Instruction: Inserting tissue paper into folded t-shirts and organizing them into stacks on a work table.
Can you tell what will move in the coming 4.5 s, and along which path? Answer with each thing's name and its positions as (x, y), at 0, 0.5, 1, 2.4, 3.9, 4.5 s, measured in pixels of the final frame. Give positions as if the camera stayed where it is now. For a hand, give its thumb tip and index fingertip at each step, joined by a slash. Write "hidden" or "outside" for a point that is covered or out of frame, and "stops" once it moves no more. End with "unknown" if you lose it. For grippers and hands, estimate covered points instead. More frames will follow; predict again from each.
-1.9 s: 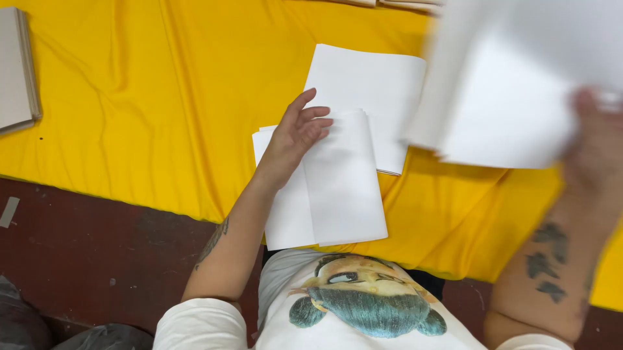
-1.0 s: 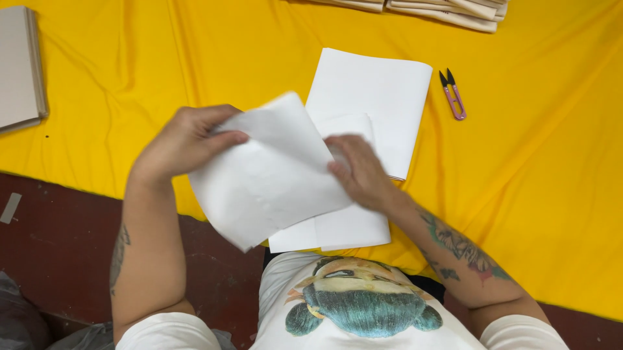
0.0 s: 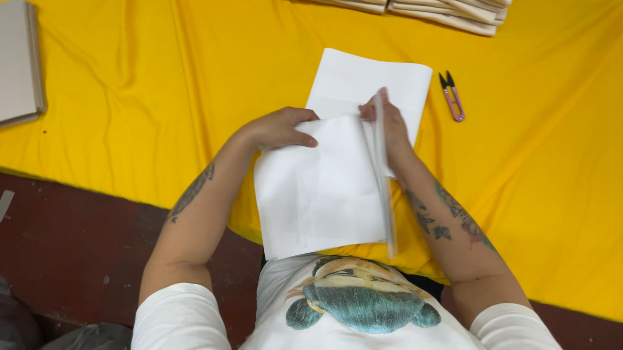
creased stack of white tissue sheets: (382, 180) (331, 184) (347, 190) (357, 196) (259, 180) (259, 180)
thick folded bundle of white tissue: (370, 87) (370, 87) (449, 67) outside outside hidden
pink thread snips: (452, 96) (452, 96) hidden (459, 93) (537, 113) (537, 113)
folded cream t-shirt with tags: hidden hidden outside outside outside (411, 139)
folded cream t-shirt with tags: hidden hidden hidden hidden outside (426, 4)
left hand: (315, 141)/(319, 127) (317, 121)/(313, 108) (332, 147)/(321, 126) (338, 154)/(329, 120) (374, 137)/(377, 110) (311, 132)/(327, 105)
right hand: (386, 90)/(369, 117) (413, 116)/(434, 110) (448, 96)/(469, 78) (462, 103)/(472, 99) outside (452, 144)/(463, 115)

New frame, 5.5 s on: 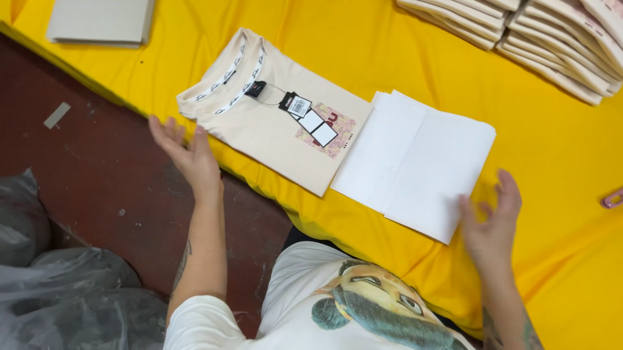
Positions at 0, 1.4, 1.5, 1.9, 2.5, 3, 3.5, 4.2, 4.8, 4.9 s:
folded cream t-shirt with tags: (287, 122) (287, 114) (289, 115) (283, 109) (291, 106) (294, 112) (342, 134) (387, 139) (403, 146) (407, 146)
left hand: (198, 129)/(153, 120) (207, 129)/(200, 121) (209, 132)/(206, 123) (204, 110)/(201, 104) (209, 114)/(200, 100) (249, 93)/(230, 77) (280, 125)/(276, 108) (318, 136)/(315, 113) (331, 140)/(331, 119) (332, 140)/(332, 120)
right hand: (464, 199)/(499, 174) (271, 151)/(277, 106) (260, 163)/(263, 123) (277, 170)/(263, 133) (278, 175)/(255, 156) (343, 158)/(349, 144) (427, 183)/(428, 166) (478, 223)/(520, 194) (483, 212)/(527, 188) (490, 212)/(527, 188)

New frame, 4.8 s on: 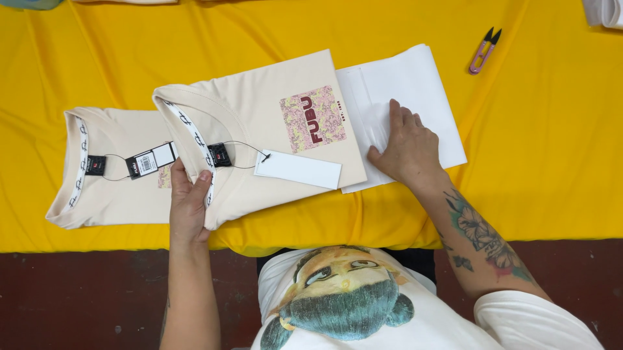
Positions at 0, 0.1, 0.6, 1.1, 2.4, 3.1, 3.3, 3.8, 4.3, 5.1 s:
creased stack of white tissue sheets: (401, 109) (401, 109) (401, 109) (401, 109) (496, 79) (514, 77) (529, 54) (514, 91) stops
folded cream t-shirt with tags: (265, 139) (267, 138) (267, 140) (265, 143) (396, 119) (396, 120) (396, 120) (396, 120) (396, 120) (386, 115)
single white tissue sheet: hidden hidden hidden hidden hidden hidden (464, 80) (419, 84) (420, 100) (426, 96)
left hand: (204, 172)/(192, 153) (205, 172)/(194, 154) (207, 173)/(194, 155) (207, 175)/(194, 157) (325, 145)/(309, 129) (373, 130)/(384, 128) (350, 113)/(355, 109) (381, 106)/(382, 98) (308, 131)/(291, 106) (326, 152)/(311, 130)
right hand: (373, 149)/(395, 106) (379, 145)/(395, 105) (379, 145)/(393, 113) (378, 148)/(394, 109) (516, 95)/(527, 49) (528, 108)/(541, 52) (479, 124)/(513, 67) (399, 160)/(397, 140) (466, 123)/(471, 110) (397, 140)/(388, 132)

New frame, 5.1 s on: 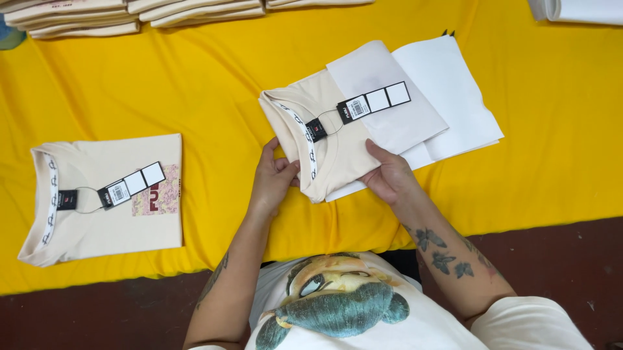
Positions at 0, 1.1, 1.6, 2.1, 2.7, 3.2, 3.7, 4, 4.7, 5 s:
folded cream t-shirt with tags: (350, 122) (614, 116) (589, 108) stops
folded cream t-shirt with tags: (105, 197) (105, 197) (105, 197) (135, 180) (131, 182) (282, 162) (342, 116) (343, 122) (352, 128) (352, 128)
single white tissue sheet: (389, 99) outside outside stops
left hand: (298, 162)/(282, 142) (307, 159)/(304, 143) (275, 160)/(269, 142) (70, 207)/(23, 205) (65, 220)/(35, 202) (227, 186)/(212, 155) (307, 136)/(290, 121) (309, 139)/(293, 125) (317, 149)/(298, 131) (315, 149)/(295, 131)
right hand: (369, 144)/(360, 137) (616, 140)/(618, 140) (528, 118)/(539, 112) (328, 155)/(323, 138) (177, 195)/(181, 170) (355, 104)/(361, 92) (474, 118)/(504, 105) (459, 124)/(490, 111) (473, 122)/(490, 114) (474, 120)/(496, 106)

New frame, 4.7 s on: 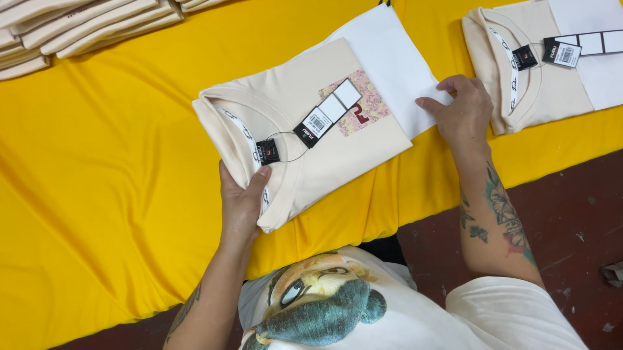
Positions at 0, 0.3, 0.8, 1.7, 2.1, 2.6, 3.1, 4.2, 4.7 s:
folded cream t-shirt with tags: (304, 131) (304, 132) (303, 137) (293, 153) (293, 153) (296, 143) (297, 135) (270, 149) (277, 148)
single white tissue sheet: hidden hidden (358, 70) (338, 107) (337, 108) (340, 106) (339, 105) (318, 115) (317, 124)
left hand: (267, 166)/(244, 149) (266, 165)/(243, 149) (269, 171)/(237, 157) (276, 149)/(270, 145) (287, 133)/(267, 111) (256, 185)/(230, 170) (254, 177)/(243, 160) (225, 187)/(219, 171) (229, 184)/(222, 167)
right hand: (427, 99)/(442, 88) (427, 98)/(446, 79) (380, 108)/(388, 105) (352, 106)/(344, 93) (360, 102)/(364, 77) (352, 104)/(354, 85) (367, 91)/(356, 72) (355, 104)/(352, 106) (346, 106)/(344, 102)

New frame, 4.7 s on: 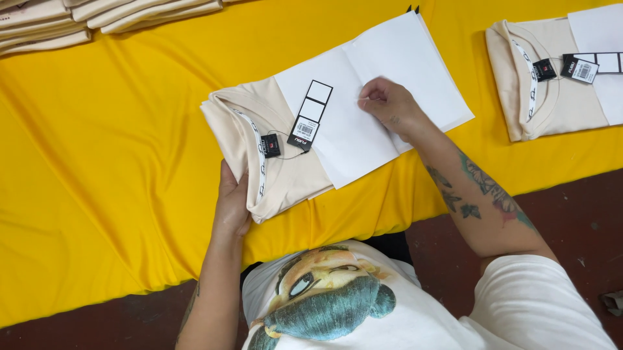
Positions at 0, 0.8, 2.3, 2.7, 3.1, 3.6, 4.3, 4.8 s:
folded cream t-shirt with tags: (563, 76) (563, 76) (563, 76) (563, 76) (563, 76) (563, 76) (523, 75) hidden
folded cream t-shirt with tags: (297, 134) (303, 138) (316, 144) (340, 125) (612, 27) (567, 64) (566, 57) hidden
single white tissue sheet: (336, 117) (348, 121) (360, 117) (391, 92) outside outside outside hidden
left hand: (248, 164)/(242, 148) (251, 170)/(243, 152) (268, 173)/(260, 154) (294, 175)/(292, 161) (300, 175)/(292, 150) (297, 173)/(288, 150) (298, 177)/(289, 153) (297, 176)/(291, 157)
right hand: (365, 102)/(364, 98) (376, 90)/(375, 94) (370, 147)/(363, 137) (379, 149)/(370, 132) outside (591, 91)/(598, 84) (581, 84)/(586, 84) unknown

